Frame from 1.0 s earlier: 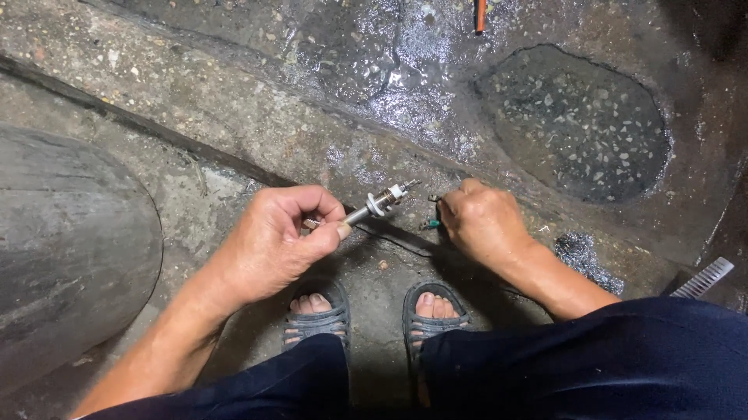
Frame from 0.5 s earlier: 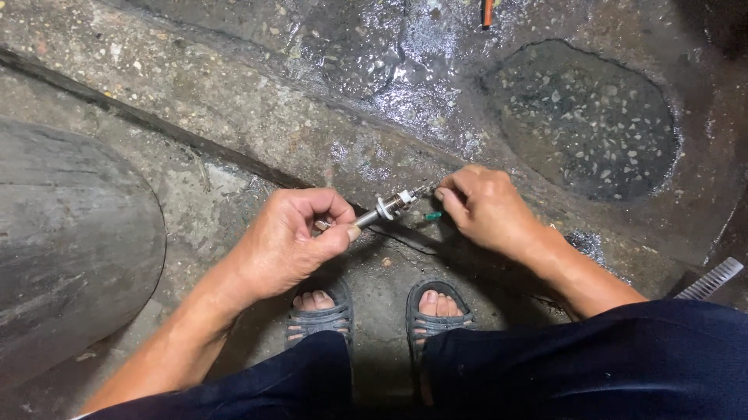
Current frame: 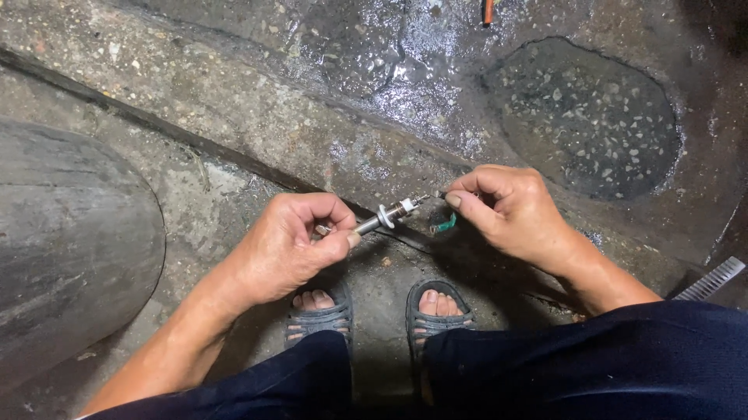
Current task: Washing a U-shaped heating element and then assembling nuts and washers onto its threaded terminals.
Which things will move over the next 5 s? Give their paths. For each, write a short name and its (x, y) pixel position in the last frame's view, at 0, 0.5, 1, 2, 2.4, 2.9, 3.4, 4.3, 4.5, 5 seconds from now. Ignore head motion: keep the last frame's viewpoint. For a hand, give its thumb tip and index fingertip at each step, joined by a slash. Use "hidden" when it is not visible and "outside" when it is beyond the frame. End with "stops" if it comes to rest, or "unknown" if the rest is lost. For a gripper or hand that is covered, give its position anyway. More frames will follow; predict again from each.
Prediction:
U-shaped metal heating element: (368, 225) (369, 234) (371, 233) (372, 233) (372, 233) (370, 232) (371, 233) (365, 233) (359, 238) (362, 241)
short green wire with metal terminal: (445, 223) (448, 229) (435, 191) (427, 191) (424, 189) (430, 188) (432, 193) (435, 191) (439, 189) (439, 182)
left hand: (347, 238)/(351, 241) (352, 251)/(352, 251) (353, 249)/(350, 252) (353, 249)/(349, 255) (351, 252)/(348, 257) (355, 260)/(354, 261) (358, 259)/(358, 259) (348, 246)/(353, 243) (345, 243)/(349, 244) (346, 233)/(339, 242)
right hand: (452, 194)/(451, 198) (445, 207)/(442, 210) (456, 199)/(438, 180) (441, 203)/(433, 193) (441, 205)/(429, 190) (450, 202)/(442, 186) (447, 207)/(437, 191) (455, 208)/(451, 193) (460, 202)/(456, 185) (459, 191)/(458, 175)

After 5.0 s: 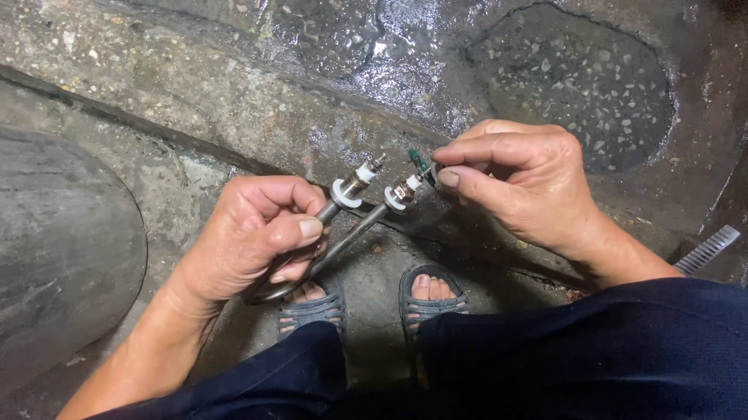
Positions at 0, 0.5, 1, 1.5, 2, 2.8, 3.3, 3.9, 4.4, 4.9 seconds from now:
short green wire with metal terminal: (420, 163) (420, 164) (426, 170) (426, 172) (426, 174) (423, 183) (420, 181) (422, 180) (443, 233) (446, 232)
left hand: (322, 224)/(316, 233) (323, 231)/(321, 240) (328, 249)/(325, 250) (331, 250)/(324, 251) (333, 248)/(325, 251) (337, 249)/(328, 253) (337, 249)/(329, 251) stops
right hand: (440, 173)/(438, 156) (437, 186)/(432, 167) (439, 192)/(434, 175) (438, 199)/(432, 182) (435, 201)/(431, 185) (440, 203)/(428, 194) (436, 199)/(426, 191) (433, 197)/(428, 185) (430, 200)/(434, 197) (428, 199)/(430, 188)

